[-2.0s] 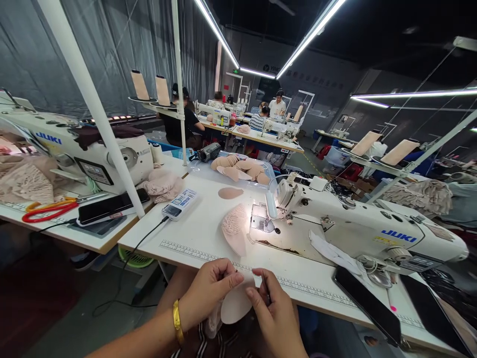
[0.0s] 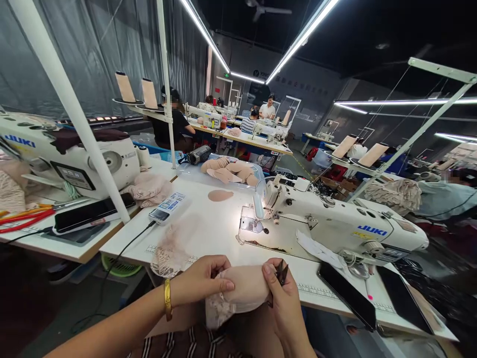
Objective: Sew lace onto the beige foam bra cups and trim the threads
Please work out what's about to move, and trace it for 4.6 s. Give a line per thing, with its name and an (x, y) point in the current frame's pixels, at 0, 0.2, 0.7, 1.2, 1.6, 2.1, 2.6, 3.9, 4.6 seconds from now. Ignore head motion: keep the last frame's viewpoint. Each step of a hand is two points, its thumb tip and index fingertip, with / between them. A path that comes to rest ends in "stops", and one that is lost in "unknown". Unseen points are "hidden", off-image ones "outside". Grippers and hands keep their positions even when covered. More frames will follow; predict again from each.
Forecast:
lace-covered beige bra cup: (240, 290) (242, 297) (226, 318) (237, 300) (240, 295) (243, 302) (226, 309) stops
small dark thread snips: (282, 272) (281, 309) (259, 295) (257, 284) (261, 279) (276, 279) (244, 298) (248, 300) (251, 288)
left hand: (236, 288)/(227, 283) (228, 280)/(226, 282) (224, 276)/(223, 272) (234, 321)/(233, 310) (232, 307)/(233, 287) (231, 282)/(227, 288) (236, 283)/(234, 290) (234, 286)/(228, 298) (233, 295)/(230, 302)
right hand: (268, 264)/(267, 271) (269, 304)/(258, 304) (247, 288)/(247, 297) (249, 274)/(246, 290) (252, 273)/(248, 282) (260, 275)/(259, 288) (242, 301)/(240, 283) (245, 293)/(244, 294) (238, 288)/(246, 296)

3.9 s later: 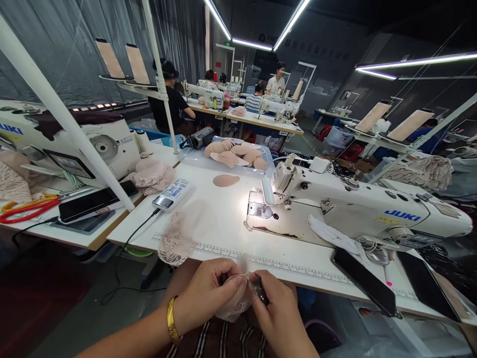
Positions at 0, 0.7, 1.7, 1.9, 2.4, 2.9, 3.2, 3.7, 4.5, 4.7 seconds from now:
lace-covered beige bra cup: (236, 298) (236, 299) (229, 294) (232, 286) (233, 293) (234, 289) (231, 297) (237, 307) (230, 283) (235, 287)
small dark thread snips: (258, 289) (260, 278) (275, 279) (263, 288) (264, 280) (270, 283) (269, 270) (263, 277) (286, 261) (276, 277)
left hand: (243, 276)/(237, 288) (242, 285)/(239, 292) (237, 266)/(230, 276) (238, 267)/(232, 277) (243, 274)/(235, 284) (240, 271)/(233, 281) (237, 274)/(233, 287) (238, 282)/(239, 294) (232, 266)/(228, 279) (239, 271)/(229, 281)
right hand: (254, 282)/(253, 282) (246, 279)/(256, 285) (262, 271)/(257, 269) (249, 281)/(250, 273) (257, 277)/(253, 286) (263, 272)/(255, 266) (253, 271)/(262, 280) (246, 282)/(258, 286) (279, 252)/(280, 263) (262, 268)/(261, 259)

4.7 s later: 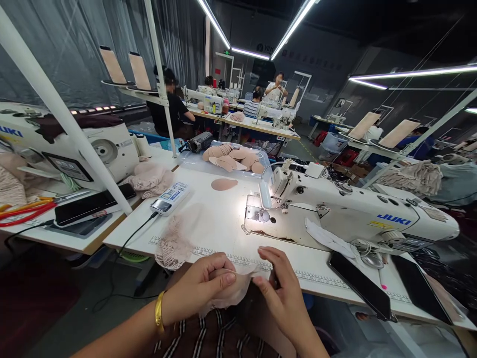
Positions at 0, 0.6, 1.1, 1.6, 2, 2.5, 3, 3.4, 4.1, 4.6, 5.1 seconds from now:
lace-covered beige bra cup: (233, 290) (244, 287) (231, 286) (230, 293) (225, 295) (225, 295) (230, 299) (233, 299) (230, 288) (230, 287) (233, 301)
small dark thread snips: (274, 279) (267, 286) (260, 285) (256, 281) (249, 280) (245, 278) (257, 277) (262, 287) (248, 280) (245, 278) (263, 288)
left hand: (237, 274)/(227, 284) (236, 288)/(232, 295) (240, 278)/(231, 281) (239, 271)/(234, 277) (239, 272)/(234, 278) (239, 274)/(234, 281) (240, 281)/(236, 287) (237, 270)/(236, 275) (239, 273)/(237, 280) stops
right hand: (259, 271)/(258, 262) (254, 280)/(249, 260) (246, 274)/(245, 285) (254, 285)/(253, 266) (249, 284)/(246, 273) (249, 285)/(244, 273) (252, 279)/(248, 267) (247, 281)/(253, 297) (250, 286)/(247, 276) (252, 285)/(245, 274) (248, 282)/(253, 299)

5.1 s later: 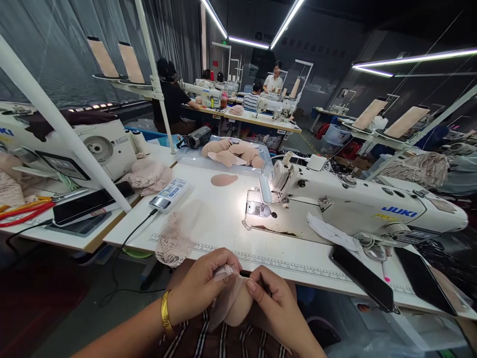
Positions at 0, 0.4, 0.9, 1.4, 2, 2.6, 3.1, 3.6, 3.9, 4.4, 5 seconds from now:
lace-covered beige bra cup: (233, 298) (232, 285) (228, 289) (228, 288) (232, 296) (239, 280) (231, 306) (230, 303) (217, 286) (232, 293) (238, 285)
small dark thread snips: (264, 284) (258, 282) (251, 278) (245, 275) (266, 285) (266, 275) (257, 280) (267, 285) (276, 279) (272, 277) (273, 281)
left hand: (237, 271)/(236, 278) (243, 274)/(237, 276) (240, 273)/(237, 277) (240, 274)/(238, 281) (240, 269)/(236, 275) (235, 292)/(247, 267) (243, 266)/(237, 281) (243, 262)/(228, 277) (230, 247)/(222, 260) (237, 282)/(243, 260) (239, 271)/(245, 255)
right hand: (248, 278)/(253, 295) (249, 278)/(248, 274) (251, 281)/(248, 274) (253, 281)/(244, 272) (249, 277)/(254, 293) (257, 269)/(249, 281) (252, 273)/(247, 280) (257, 274)/(250, 285) (265, 278)/(261, 276) (254, 268)/(252, 279) (258, 269)/(255, 278)

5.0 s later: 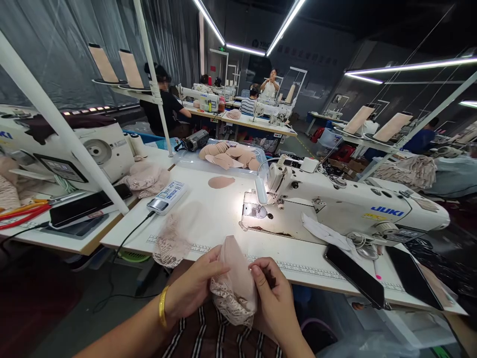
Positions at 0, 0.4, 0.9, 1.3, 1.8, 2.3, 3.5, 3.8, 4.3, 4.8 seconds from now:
lace-covered beige bra cup: (235, 282) (234, 295) (233, 285) (231, 281) (233, 287) (229, 296) (222, 298) (222, 290) (222, 291) (217, 279)
small dark thread snips: (269, 278) (271, 285) (280, 266) (268, 290) (265, 288) (284, 296) (262, 313) (259, 309) (265, 307) (261, 297)
left hand: (236, 268)/(242, 253) (239, 279)/(244, 265) (242, 281)/(246, 266) (242, 283)/(244, 268) (247, 286)/(249, 270) (244, 286)/(247, 283) (247, 279)/(234, 282) (240, 260)/(237, 271) (244, 284)/(233, 286) (224, 241)/(223, 256)
right hand: (254, 267)/(251, 276) (254, 277)/(253, 266) (268, 257)/(266, 261) (257, 281)/(254, 287) (262, 281)/(259, 286) (273, 287)/(268, 298) (250, 306)/(251, 314) (246, 305)/(248, 311) (254, 304)/(255, 309) (248, 336)/(249, 329)

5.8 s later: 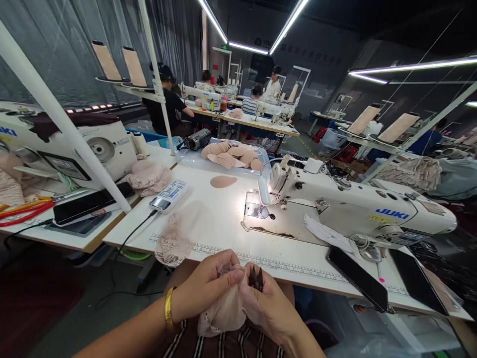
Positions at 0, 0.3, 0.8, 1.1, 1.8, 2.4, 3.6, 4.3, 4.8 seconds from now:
lace-covered beige bra cup: (225, 305) (219, 296) (222, 294) (233, 305) stops
small dark thread snips: (256, 279) (279, 282) (271, 292) (266, 286) (251, 275) (255, 278) (269, 274) (245, 273) (250, 278)
left hand: (246, 270)/(234, 279) (237, 261)/(226, 271) (238, 260)/(228, 273) (244, 273)/(239, 251) (244, 274)/(242, 271) (245, 271)/(239, 271) (244, 273)/(242, 275) (242, 270)/(246, 274) (241, 272)/(245, 277)
right hand: (244, 285)/(249, 287) (272, 273)/(273, 279) (258, 294)/(254, 272) (249, 275)/(249, 278) (252, 279)/(245, 263) (255, 278)/(250, 261) (262, 271)/(256, 257) (251, 279)/(240, 264) (249, 279)/(241, 266)

